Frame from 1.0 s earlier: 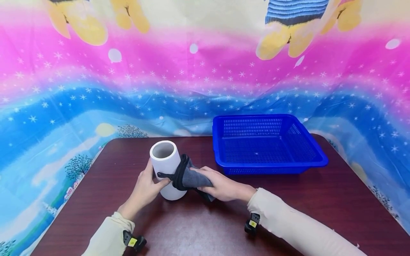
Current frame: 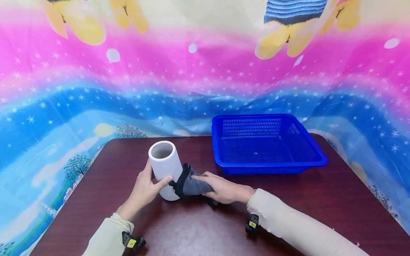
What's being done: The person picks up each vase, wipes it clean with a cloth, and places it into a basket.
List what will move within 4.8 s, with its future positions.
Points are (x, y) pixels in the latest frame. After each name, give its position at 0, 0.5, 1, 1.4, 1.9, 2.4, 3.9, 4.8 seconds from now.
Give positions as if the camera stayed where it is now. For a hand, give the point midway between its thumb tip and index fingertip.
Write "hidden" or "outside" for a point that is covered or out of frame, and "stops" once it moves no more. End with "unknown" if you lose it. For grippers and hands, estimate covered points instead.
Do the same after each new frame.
dark gray cloth with black trim: (192, 184) (194, 191) (194, 193) (196, 193) (198, 193) (201, 192) (199, 172) (187, 157)
right hand: (197, 186) (201, 193) (202, 196) (203, 196) (204, 196) (207, 194) (206, 175) (194, 160)

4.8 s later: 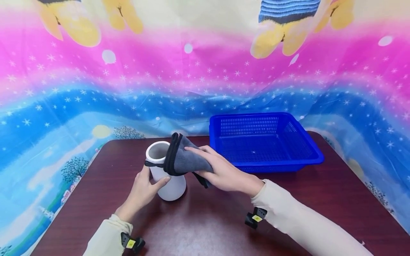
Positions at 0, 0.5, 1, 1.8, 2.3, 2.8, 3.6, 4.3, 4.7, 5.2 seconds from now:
dark gray cloth with black trim: (184, 157) (179, 158) (179, 159) (179, 161) (182, 167) (182, 167) (187, 176) (189, 178) (191, 185) (192, 191)
right hand: (191, 160) (186, 160) (185, 162) (185, 166) (185, 171) (186, 174) (189, 182) (192, 187) (194, 188) (197, 193)

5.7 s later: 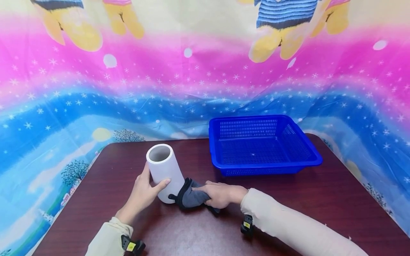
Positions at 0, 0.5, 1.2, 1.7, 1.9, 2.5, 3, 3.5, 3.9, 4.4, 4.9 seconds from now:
dark gray cloth with black trim: (192, 196) (194, 197) (198, 193) (199, 187) (199, 185) (202, 168) (196, 159) (188, 158) (181, 160) stops
right hand: (199, 198) (200, 199) (204, 195) (204, 190) (205, 186) (208, 170) (201, 162) (192, 161) (186, 162) (184, 163) (185, 165)

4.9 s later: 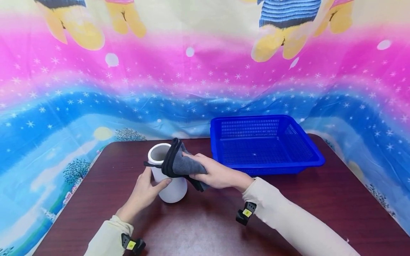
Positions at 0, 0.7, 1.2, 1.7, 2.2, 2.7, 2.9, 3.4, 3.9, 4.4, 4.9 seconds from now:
dark gray cloth with black trim: (182, 161) (183, 164) (185, 168) (185, 169) (186, 172) (188, 176) (188, 177) (189, 178) (191, 182) (192, 184) (193, 186)
right hand: (187, 164) (187, 167) (188, 173) (189, 174) (189, 176) (190, 179) (190, 180) (191, 182) (193, 186) (195, 188) (195, 189)

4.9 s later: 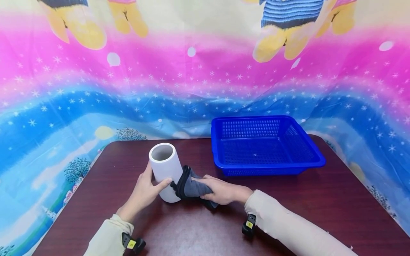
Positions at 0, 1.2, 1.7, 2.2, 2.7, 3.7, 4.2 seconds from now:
dark gray cloth with black trim: (193, 186) (194, 193) (194, 194) (195, 195) (198, 194) (200, 187) (199, 181)
right hand: (196, 189) (200, 196) (201, 196) (202, 198) (203, 196) (205, 190) (204, 182)

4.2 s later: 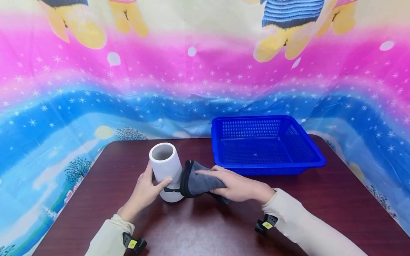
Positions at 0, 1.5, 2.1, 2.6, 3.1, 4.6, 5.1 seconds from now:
dark gray cloth with black trim: (200, 181) (186, 155) (180, 159) (180, 159) (181, 161) (185, 167) (186, 168)
right hand: (205, 182) (192, 158) (185, 161) (185, 163) (184, 165) (186, 173) (187, 175)

